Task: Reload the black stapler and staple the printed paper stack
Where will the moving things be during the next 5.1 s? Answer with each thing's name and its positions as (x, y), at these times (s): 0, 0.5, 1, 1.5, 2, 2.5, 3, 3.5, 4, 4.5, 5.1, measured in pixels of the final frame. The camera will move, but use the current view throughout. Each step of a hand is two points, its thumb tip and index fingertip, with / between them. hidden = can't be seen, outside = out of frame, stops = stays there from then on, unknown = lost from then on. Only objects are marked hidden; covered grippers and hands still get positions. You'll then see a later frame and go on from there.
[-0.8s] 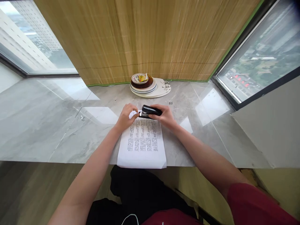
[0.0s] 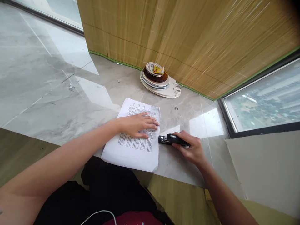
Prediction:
black stapler: (173, 140) (172, 137) (170, 137) (169, 136) (169, 137) (178, 132) (137, 109) (165, 123) (119, 109) (145, 118) (147, 117)
printed paper stack: (135, 134) (135, 134) (135, 134) (135, 134) (135, 134) (135, 134) (136, 133) (164, 143) (115, 137) (148, 147) (148, 147)
left hand: (149, 139)/(159, 132) (150, 136)/(159, 133) (149, 146)/(160, 141) (149, 146)/(159, 139) (148, 147)/(159, 143) (149, 130)/(154, 129) (118, 83)/(107, 96) (113, 80)/(105, 94) (81, 68)/(82, 87) (121, 87)/(112, 97) (134, 115)/(136, 110)
right hand: (173, 142)/(171, 135) (170, 139)/(166, 132) (170, 138)/(164, 128) (170, 138)/(163, 128) (171, 139)/(159, 130) (180, 136)/(178, 131) (137, 115)/(138, 112) (175, 111)/(174, 107) (122, 97)/(121, 89) (146, 106)/(147, 98) (150, 124)/(145, 114)

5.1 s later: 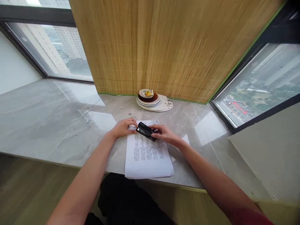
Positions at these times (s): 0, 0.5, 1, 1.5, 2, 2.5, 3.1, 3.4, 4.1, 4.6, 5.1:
black stapler: (147, 131) (148, 130) (147, 129) (147, 129) (145, 129) (150, 125) (147, 128) (150, 129) (148, 130) (146, 129) (150, 123)
small strip of staples: hidden hidden hidden hidden hidden hidden (138, 131) (143, 133) (167, 118) stops
left hand: (137, 132)/(138, 128) (137, 135)/(139, 125) (136, 138)/(140, 127) (136, 130)/(138, 120) (126, 110)/(135, 123) (128, 115)/(129, 116) (139, 132)/(143, 124) (142, 134)/(144, 129) (129, 119)/(131, 119) (130, 116)/(128, 116) (135, 117)/(133, 112)
right hand: (150, 136)/(145, 129) (151, 133)/(147, 127) (154, 129)/(150, 125) (148, 133)/(146, 126) (149, 135)/(142, 135) (153, 128)/(151, 123) (145, 138)/(139, 134) (148, 139)/(141, 139) (169, 120)/(166, 120) (146, 132)/(144, 123) (151, 127)/(149, 119)

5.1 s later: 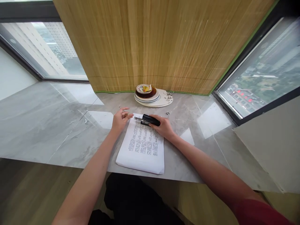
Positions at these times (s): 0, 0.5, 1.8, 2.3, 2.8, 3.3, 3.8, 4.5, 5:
black stapler: (150, 121) (149, 123) (150, 127) (176, 126) (179, 140) (178, 146) (176, 139) (177, 141) (184, 132)
small strip of staples: (131, 115) (135, 121) hidden hidden hidden hidden hidden hidden hidden
left hand: (133, 115)/(131, 110) (138, 122)/(139, 121) (142, 125)/(140, 123) (151, 135)/(152, 135) (155, 150)/(165, 146) (156, 150)/(165, 146) (157, 152)/(166, 148) (156, 151)/(167, 148) (153, 137)/(158, 130)
right hand: (150, 124)/(148, 117) (149, 126)/(147, 119) (150, 130)/(148, 122) (173, 130)/(172, 122) (178, 140)/(172, 133) (177, 146)/(169, 138) (177, 140)/(168, 134) (176, 142)/(165, 138) (182, 133)/(184, 132)

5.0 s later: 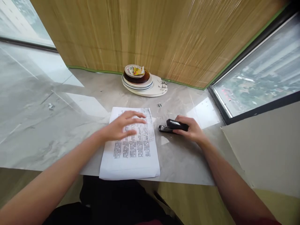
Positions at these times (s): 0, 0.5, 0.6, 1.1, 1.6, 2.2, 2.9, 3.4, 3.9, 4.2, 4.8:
black stapler: (174, 127) (135, 126) (146, 129) (145, 129) (118, 128) (134, 128) (138, 123) (138, 122) (139, 117) (137, 122) (140, 123)
printed paper stack: (130, 142) (135, 143) (145, 146) (142, 145) (109, 146) (129, 150) stops
left hand: (139, 133)/(146, 124) (78, 91)/(78, 111) (81, 92)/(79, 110) (47, 92)/(63, 111) (45, 92)/(60, 110) (120, 120)/(121, 116) (120, 117)/(118, 118) (120, 117)/(118, 118) (109, 97)/(116, 108) (120, 109)/(124, 117) (111, 103)/(116, 100)
right hand: (173, 129)/(175, 128) (135, 132)/(136, 131) (144, 132)/(146, 129) (133, 113)/(134, 104) (110, 114)/(107, 105) (130, 135)/(131, 126) (152, 116)/(152, 125) (151, 115)/(155, 125) (144, 120)/(138, 117) (141, 126)/(131, 126) (140, 127)/(138, 120)

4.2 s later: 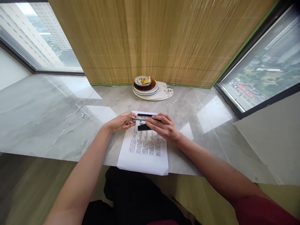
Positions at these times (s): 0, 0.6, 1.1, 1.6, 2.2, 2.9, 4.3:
black stapler: (148, 122) (151, 124) (148, 123) (151, 124) (151, 124) (153, 117) (152, 122)
small strip of staples: hidden hidden (138, 126) (158, 110) (161, 109) (165, 109) (165, 109)
small strip of staples: (166, 107) (166, 107) (166, 107) (166, 107) (153, 111) (139, 115) hidden
left hand: (134, 112)/(137, 118) (127, 108)/(130, 105) (139, 128)/(142, 115) (125, 104)/(126, 106) (128, 112)/(130, 112) (143, 116)/(142, 117) (144, 119)/(142, 119)
right hand: (152, 125)/(144, 125) (151, 127)/(149, 121) (144, 133)/(136, 131) (160, 113)/(156, 114) (159, 111)/(157, 109) (152, 118)/(151, 114) (150, 124)/(148, 118)

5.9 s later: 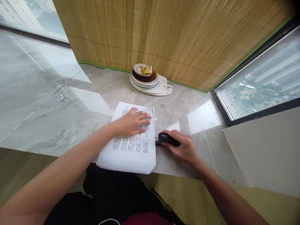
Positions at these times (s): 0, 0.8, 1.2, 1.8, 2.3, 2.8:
black stapler: (167, 140) (164, 138) (164, 139) (177, 130) (147, 129) (163, 133)
printed paper stack: (130, 137) (130, 137) (130, 137) (130, 137) (146, 137) (160, 137)
left hand: (145, 131)/(150, 127) (145, 140)/(153, 139) (145, 140)/(152, 138) (143, 122)/(146, 120) (107, 87)/(108, 87) (107, 87)/(109, 88)
right hand: (163, 142)/(161, 133) (160, 139)/(157, 132) (160, 139)/(157, 134) (174, 131)/(177, 127) (148, 133)/(148, 130) (152, 114)/(156, 105)

